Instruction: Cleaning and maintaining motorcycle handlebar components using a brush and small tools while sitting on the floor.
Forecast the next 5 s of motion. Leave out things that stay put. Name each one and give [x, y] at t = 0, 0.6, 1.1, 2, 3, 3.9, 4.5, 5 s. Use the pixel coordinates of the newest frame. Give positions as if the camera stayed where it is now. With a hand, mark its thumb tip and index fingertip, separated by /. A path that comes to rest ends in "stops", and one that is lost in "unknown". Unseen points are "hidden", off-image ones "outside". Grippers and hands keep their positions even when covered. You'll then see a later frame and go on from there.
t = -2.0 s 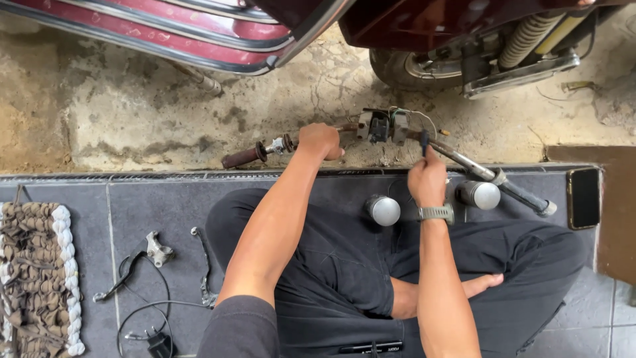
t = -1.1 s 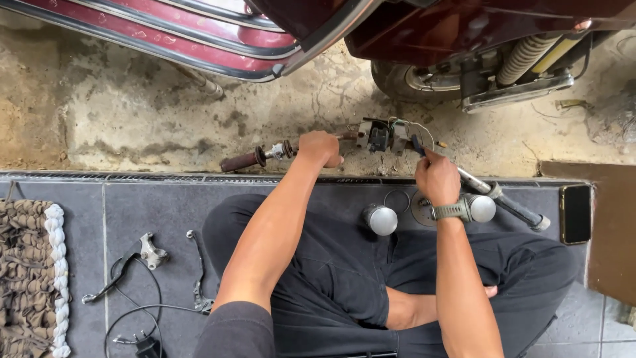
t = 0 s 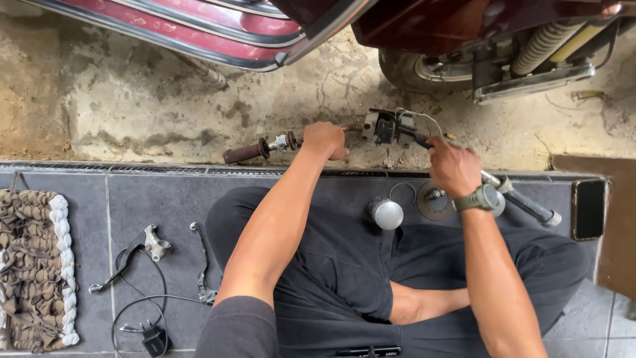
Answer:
right hand: [437, 147]/[431, 141] [440, 137]/[433, 135] [429, 141]/[422, 137] [438, 138]/[434, 142] [442, 133]/[437, 131] [437, 135]/[438, 141] [440, 133]/[439, 139] [434, 138]/[433, 144]

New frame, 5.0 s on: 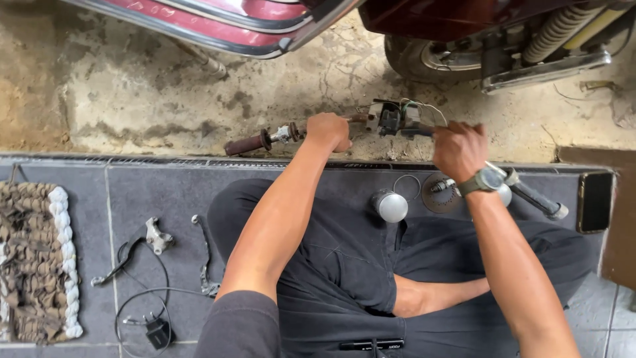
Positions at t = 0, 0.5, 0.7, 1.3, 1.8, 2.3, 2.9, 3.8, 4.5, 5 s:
small dark blue-handled brush: [421, 131] [428, 127] [422, 129] [427, 130] [387, 126] [378, 127] [378, 117] [374, 122] [399, 91] [424, 111]
left hand: [349, 139]/[333, 142] [344, 139]/[332, 142] [344, 139]/[332, 144] [347, 139]/[334, 142] [343, 135]/[335, 144] [342, 134]/[334, 144] [343, 132]/[335, 141] [341, 129]/[333, 141] [345, 137]/[334, 143] [343, 137]/[331, 141]
right hand: [438, 134]/[436, 140] [453, 128]/[445, 126] [443, 132]/[438, 137] [448, 129]/[446, 131] [398, 118]/[400, 121] [393, 121]/[393, 123] [396, 114]/[397, 114] [395, 118]/[393, 117] [413, 93]/[416, 93] [444, 114]/[441, 114]

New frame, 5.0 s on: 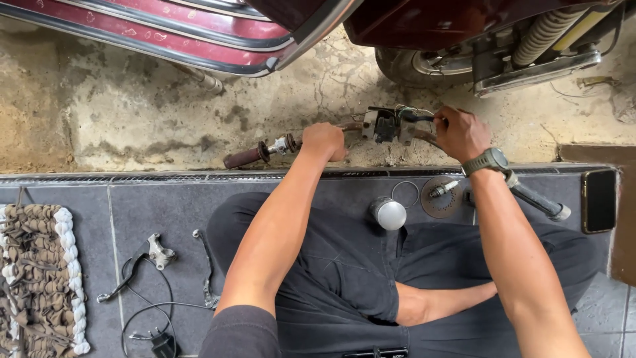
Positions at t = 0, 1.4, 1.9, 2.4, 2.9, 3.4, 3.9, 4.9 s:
right hand: [441, 121]/[439, 121] [436, 114]/[435, 117] [441, 114]/[436, 117] [439, 114]/[435, 118] [449, 110]/[451, 114] [440, 117]/[438, 119] [434, 114]/[433, 120] [434, 122]/[441, 126]

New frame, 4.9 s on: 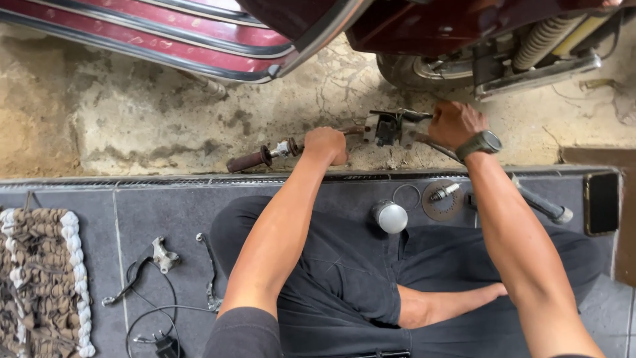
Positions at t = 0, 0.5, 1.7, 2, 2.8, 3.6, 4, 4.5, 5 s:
right hand: [436, 122]/[444, 125] [433, 117]/[438, 126] [441, 113]/[440, 118] [443, 118]/[443, 120] [445, 118]/[445, 121] [438, 120]/[437, 119] [446, 121]/[445, 122] [434, 120]/[432, 121] [448, 119]/[449, 121]

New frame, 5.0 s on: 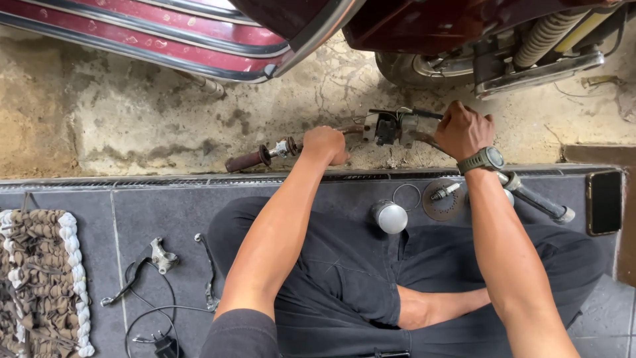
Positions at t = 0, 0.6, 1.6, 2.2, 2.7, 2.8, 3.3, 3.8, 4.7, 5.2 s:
small dark blue-handled brush: [430, 115] [419, 114] [426, 119] [422, 119] [419, 119] [433, 118] [412, 118] [445, 130] [482, 163] [472, 155]
left hand: [345, 152]/[330, 153] [346, 154]/[330, 154] [345, 151]/[330, 144] [344, 153]/[328, 156] [344, 152]/[328, 154] [344, 152]/[328, 154] [344, 152]/[329, 153] [342, 148]/[325, 151] [332, 155]/[319, 140] [376, 140]/[336, 120]
right hand: [451, 118]/[452, 120] [436, 115]/[437, 118] [445, 120]/[446, 122] [440, 121]/[439, 120] [458, 127]/[456, 124] [453, 126]/[451, 124] [432, 118]/[429, 121] [461, 134]/[462, 133] [493, 175]/[492, 167] [483, 168]/[483, 159]

